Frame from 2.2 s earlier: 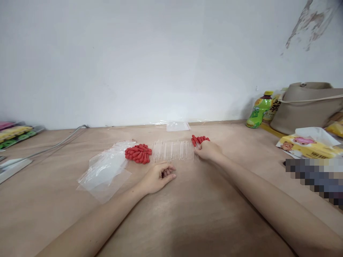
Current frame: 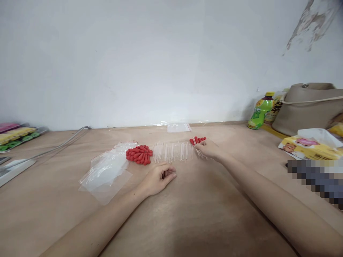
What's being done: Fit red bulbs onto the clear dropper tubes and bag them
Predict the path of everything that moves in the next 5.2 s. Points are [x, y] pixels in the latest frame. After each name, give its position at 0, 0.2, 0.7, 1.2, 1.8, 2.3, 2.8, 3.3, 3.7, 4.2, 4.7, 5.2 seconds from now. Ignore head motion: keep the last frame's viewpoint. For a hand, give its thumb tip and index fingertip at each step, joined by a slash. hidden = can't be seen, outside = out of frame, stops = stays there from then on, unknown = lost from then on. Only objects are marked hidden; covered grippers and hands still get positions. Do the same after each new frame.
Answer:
clear dropper tube: hidden [192, 152] [188, 161] [188, 162] [189, 163] [184, 168] [184, 172] [185, 169] [185, 172] [184, 173] [210, 143] hidden
red rubber bulb: hidden hidden hidden [139, 157] [170, 173] [171, 170] [174, 174] [171, 171] [172, 174] [172, 173] [201, 136] [200, 141]
left hand: [175, 174]/[175, 175] [169, 167]/[165, 173] [144, 160]/[140, 156] [139, 156]/[142, 161] [173, 176]/[172, 174] [175, 171]/[178, 171] [176, 175]/[180, 178] [175, 173]/[177, 170] [177, 177]/[178, 174] [177, 176]/[178, 173] [174, 175]/[177, 169] [174, 176]/[177, 172]
right hand: [196, 147]/[201, 150] [194, 155]/[194, 157] [196, 163]/[192, 165] [195, 164]/[192, 166] [195, 164]/[192, 164] [189, 170]/[184, 169] [189, 173]/[183, 173] [191, 169]/[188, 172] [189, 173]/[187, 176] [186, 175]/[188, 178] [206, 143]/[209, 149] [200, 146]/[206, 155]

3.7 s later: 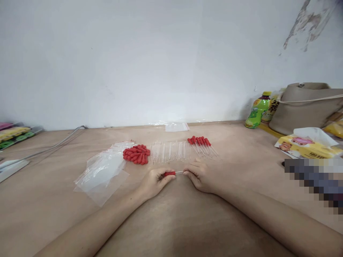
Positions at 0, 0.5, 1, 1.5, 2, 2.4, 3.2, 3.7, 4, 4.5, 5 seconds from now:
clear dropper tube: [182, 172] [181, 173] [207, 142] hidden hidden hidden hidden hidden hidden hidden hidden
red rubber bulb: [169, 173] [169, 173] [199, 135] [197, 140] hidden hidden hidden hidden hidden hidden hidden
clear dropper tube: hidden hidden hidden hidden hidden hidden [182, 152] [183, 168] [183, 169] [184, 164] [183, 164]
left hand: [174, 176]/[176, 174] [174, 175]/[175, 172] [172, 175]/[175, 169] [172, 176]/[175, 172] [172, 175]/[175, 174] [172, 175]/[175, 175] [169, 171]/[171, 172] [147, 163]/[147, 164] unknown
right hand: [186, 172]/[185, 176] [184, 175]/[186, 177] [204, 143]/[207, 148] [198, 145]/[204, 154] [193, 150]/[194, 154] [195, 151]/[196, 154] [188, 155]/[190, 158] [188, 175]/[189, 170] [187, 170]/[188, 170] [191, 164]/[192, 167] [189, 167]/[183, 166]

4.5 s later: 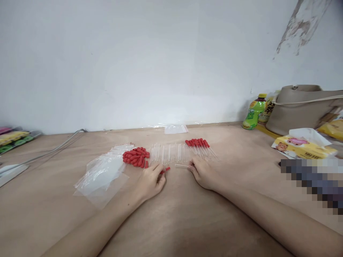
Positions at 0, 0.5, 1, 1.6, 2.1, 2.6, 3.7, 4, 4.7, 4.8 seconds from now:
clear dropper tube: [184, 166] [182, 166] [181, 170] [182, 174] [182, 175] [181, 177] [195, 146] hidden hidden hidden
red rubber bulb: [166, 170] [168, 170] [168, 170] [170, 175] [170, 177] [169, 179] [189, 139] [190, 142] hidden hidden
left hand: [162, 174]/[164, 174] [169, 171]/[172, 171] [171, 172]/[172, 171] [172, 177]/[175, 177] [173, 178]/[175, 178] [175, 181]/[175, 180] [172, 178]/[175, 172] stops
right hand: [190, 166]/[191, 168] [188, 168]/[182, 168] [186, 172]/[181, 172] [187, 173]/[183, 175] [186, 175]/[185, 179] [183, 176]/[182, 184] [193, 145]/[196, 152] [192, 146]/[196, 149] [192, 153]/[193, 155] [192, 153]/[193, 155]

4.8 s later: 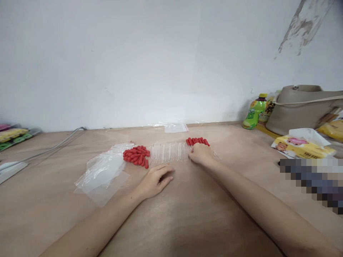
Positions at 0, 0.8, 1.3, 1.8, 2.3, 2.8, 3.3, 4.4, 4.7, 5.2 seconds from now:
clear dropper tube: hidden hidden [182, 167] [182, 171] [182, 169] [181, 168] [181, 172] stops
left hand: [172, 177]/[177, 172] [172, 177]/[177, 172] [152, 163]/[146, 162] [143, 161]/[143, 165] [168, 174]/[166, 172] [171, 170]/[172, 169] [172, 175]/[175, 174] [173, 177]/[175, 174] stops

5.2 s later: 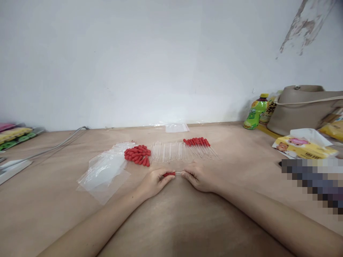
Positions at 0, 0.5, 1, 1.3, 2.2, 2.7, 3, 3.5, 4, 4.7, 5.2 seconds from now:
clear dropper tube: [181, 173] [201, 148] hidden hidden hidden hidden hidden hidden hidden hidden hidden
red rubber bulb: [169, 173] [190, 142] [189, 143] hidden hidden hidden hidden hidden hidden hidden hidden
clear dropper tube: hidden hidden hidden hidden [187, 146] [180, 169] [181, 168] [180, 168] [185, 161] [180, 167] [182, 172]
left hand: [174, 177]/[176, 174] [173, 173]/[176, 169] [173, 174]/[175, 173] [173, 174]/[175, 173] [172, 173]/[174, 173] [149, 158]/[145, 159] [148, 156]/[143, 158] [147, 154]/[143, 156] [170, 170]/[170, 167] [171, 169]/[173, 169] [174, 175]/[175, 175]
right hand: [183, 174]/[187, 180] [199, 149]/[202, 156] [192, 146]/[196, 151] [189, 147]/[195, 153] [188, 146]/[190, 153] [187, 172]/[189, 172] [185, 173]/[186, 170] [186, 169]/[187, 170] [191, 163]/[191, 166] [188, 169]/[183, 172] [189, 171]/[188, 174]

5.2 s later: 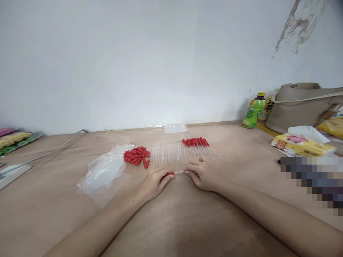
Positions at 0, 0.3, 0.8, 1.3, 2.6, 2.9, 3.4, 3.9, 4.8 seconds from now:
clear dropper tube: [181, 172] [181, 170] [181, 172] [180, 174] [196, 148] hidden hidden hidden hidden
red rubber bulb: [170, 173] [168, 172] [168, 174] [168, 176] [185, 142] [185, 143] hidden hidden hidden
clear dropper tube: hidden hidden hidden hidden hidden hidden [188, 156] [191, 163] [181, 171]
red rubber bulb: [147, 164] [147, 164] [147, 164] [147, 164] [147, 164] [147, 164] [147, 164] [154, 167] [169, 172]
left hand: [173, 175]/[175, 176] [172, 174]/[174, 172] [173, 177]/[174, 174] [173, 179]/[175, 177] [172, 175]/[174, 176] [173, 175]/[174, 175] [166, 171]/[167, 170] [147, 163]/[145, 163] [171, 173]/[170, 176]
right hand: [188, 171]/[187, 175] [187, 170]/[185, 172] [186, 171]/[185, 175] [183, 174]/[187, 180] [196, 147]/[199, 151] [189, 153]/[190, 156] [190, 161]/[194, 162] [194, 168]/[199, 170] [187, 175]/[184, 175]

